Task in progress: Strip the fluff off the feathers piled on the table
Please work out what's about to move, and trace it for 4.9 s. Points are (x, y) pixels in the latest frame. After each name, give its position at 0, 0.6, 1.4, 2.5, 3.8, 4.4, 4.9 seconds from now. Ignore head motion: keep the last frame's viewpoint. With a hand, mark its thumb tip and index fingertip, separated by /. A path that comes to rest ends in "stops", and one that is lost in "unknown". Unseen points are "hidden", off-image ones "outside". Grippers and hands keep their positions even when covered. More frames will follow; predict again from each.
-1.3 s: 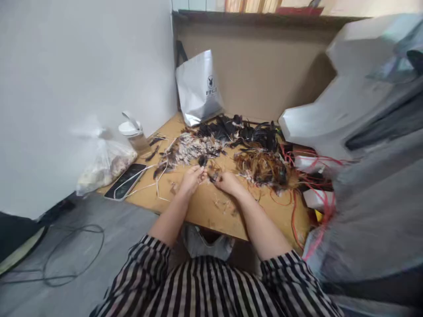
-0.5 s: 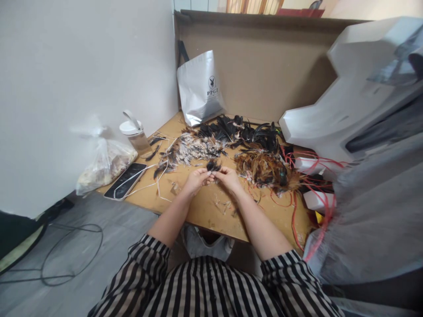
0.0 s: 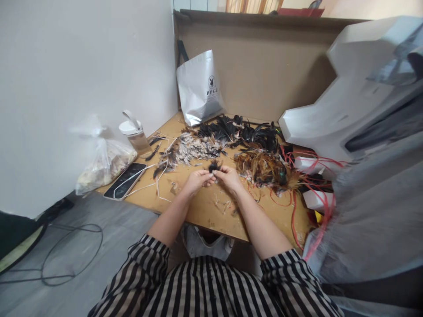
bunch of black and brown feathers: (214, 166) (200, 160) (212, 165) (207, 163) (212, 167) (201, 161) (198, 160)
small brown feather: hidden (217, 174) (217, 163) hidden hidden hidden hidden
left hand: (214, 175)/(214, 177) (203, 167)/(202, 168) (213, 173)/(212, 174) (208, 171)/(206, 172) (213, 175)/(213, 177) (205, 168)/(205, 169) (204, 167)/(203, 168)
right hand: (213, 172)/(214, 173) (220, 178)/(220, 180) (213, 171)/(216, 173) (225, 168)/(225, 172) (214, 170)/(216, 172) (217, 171)/(217, 172) (211, 179)/(214, 181)

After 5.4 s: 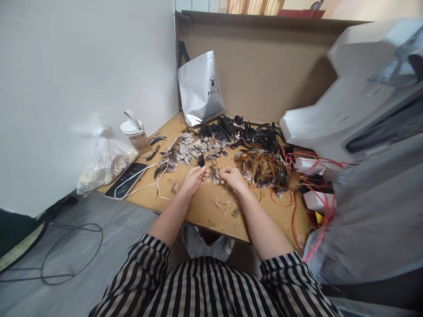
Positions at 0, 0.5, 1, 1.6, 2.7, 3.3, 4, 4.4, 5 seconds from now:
bunch of black and brown feathers: (202, 161) (207, 163) (208, 164) (207, 164) (206, 164) (206, 164) (210, 166) (212, 166) (199, 160)
small brown feather: (215, 173) (215, 164) (214, 164) (213, 163) hidden hidden hidden hidden hidden
left hand: (206, 169)/(205, 170) (210, 172)/(211, 173) (211, 172)/(211, 175) (211, 172)/(211, 172) (210, 171)/(210, 172) (210, 173)/(211, 172) (213, 174)/(213, 176) (213, 175)/(213, 178) (204, 167)/(204, 168)
right hand: (219, 174)/(219, 175) (216, 169)/(219, 164) (214, 168)/(215, 166) (214, 168)/(214, 170) (216, 170)/(216, 171) (212, 173)/(213, 173) (213, 171)/(216, 172) (213, 171)/(217, 173) (209, 180)/(213, 181)

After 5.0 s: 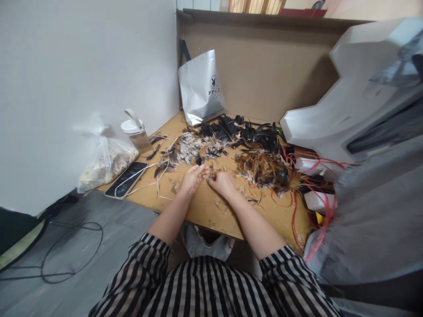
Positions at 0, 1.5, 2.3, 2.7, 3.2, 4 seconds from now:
bunch of black and brown feathers: (200, 159) (209, 165) (212, 166) (212, 165) (207, 161) (202, 159)
small brown feather: (212, 175) (216, 167) (217, 164) hidden hidden hidden
left hand: (205, 167)/(205, 167) (212, 174)/(214, 173) (214, 174)/(214, 176) (214, 174)/(215, 177) (210, 171)/(213, 171) (207, 168)/(207, 169)
right hand: (209, 179)/(214, 180) (216, 170)/(219, 173) (214, 168)/(219, 173) (214, 169)/(217, 173) (211, 174)/(213, 170) (226, 177)/(231, 182)

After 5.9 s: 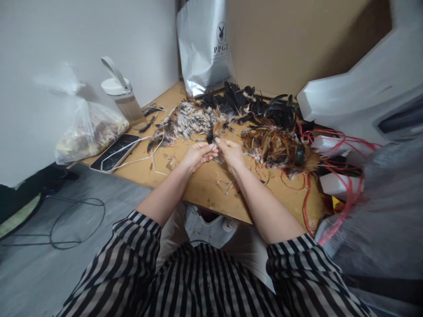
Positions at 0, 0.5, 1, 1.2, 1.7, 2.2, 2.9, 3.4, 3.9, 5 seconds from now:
bunch of black and brown feathers: (211, 136) (214, 138) (202, 131) (202, 130) (209, 133) (209, 135) (213, 135) (206, 129) (205, 130) (214, 134)
brown feather with gray fluff: hidden hidden (219, 154) (220, 148) (220, 141) (217, 133) (220, 130) hidden hidden hidden
brown feather with gray fluff: hidden hidden hidden hidden hidden hidden hidden (221, 153) (222, 144) (222, 130)
left hand: (214, 146)/(216, 148) (217, 148)/(215, 152) (208, 140)/(208, 144) (208, 140)/(208, 143) (213, 145)/(214, 147) (213, 146)/(209, 148) (216, 148)/(214, 150) (210, 142)/(209, 145) (211, 143)/(210, 145) (216, 149)/(213, 151)
right hand: (216, 138)/(215, 148) (217, 139)/(216, 148) (221, 158)/(225, 161) (224, 151)/(225, 152) (220, 143)/(227, 147) (215, 143)/(217, 143) (217, 143)/(219, 146) (225, 154)/(227, 157) (224, 146)/(223, 149) (219, 141)/(224, 147)

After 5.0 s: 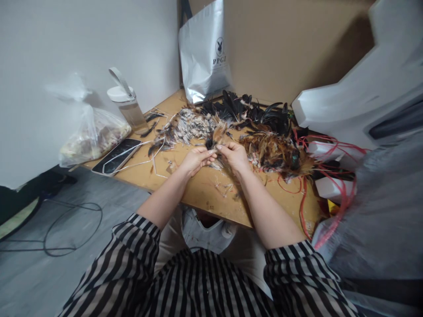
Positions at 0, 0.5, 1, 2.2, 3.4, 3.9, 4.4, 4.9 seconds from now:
bunch of black and brown feathers: (213, 139) (208, 136) (203, 135) (208, 138) (201, 135) (200, 134) (207, 138) (210, 140)
brown feather with gray fluff: hidden hidden (219, 159) (216, 143) hidden hidden hidden hidden
brown feather with gray fluff: hidden hidden hidden hidden (213, 161) (216, 156) (218, 145) (219, 135)
left hand: (215, 153)/(212, 155) (212, 148)/(210, 152) (208, 147)/(207, 150) (212, 151)/(212, 152) (207, 146)/(207, 148) (205, 145)/(205, 145) (211, 149)/(212, 149) (214, 153)/(214, 154)
right hand: (218, 145)/(222, 152) (220, 148)/(220, 150) (225, 166)/(225, 167) (215, 149)/(215, 149) (217, 162)/(218, 165) (218, 163)/(219, 167) (219, 149)/(220, 150) (216, 148)/(218, 151)

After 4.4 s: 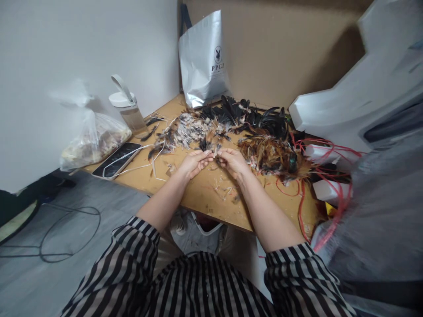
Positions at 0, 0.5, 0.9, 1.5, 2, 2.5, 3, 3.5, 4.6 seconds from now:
brown feather with gray fluff: (217, 149) (218, 139) hidden hidden hidden hidden hidden hidden hidden
brown feather with gray fluff: hidden hidden hidden (219, 160) (219, 160) (217, 147) (215, 144) (217, 139) hidden
right hand: (217, 153)/(219, 153) (215, 152)/(217, 154) (215, 152)/(216, 153) (228, 155)/(228, 158) (224, 159)/(224, 161) (218, 149)/(219, 150) (214, 151)/(214, 152) (215, 152)/(216, 154) (219, 149)/(219, 150)

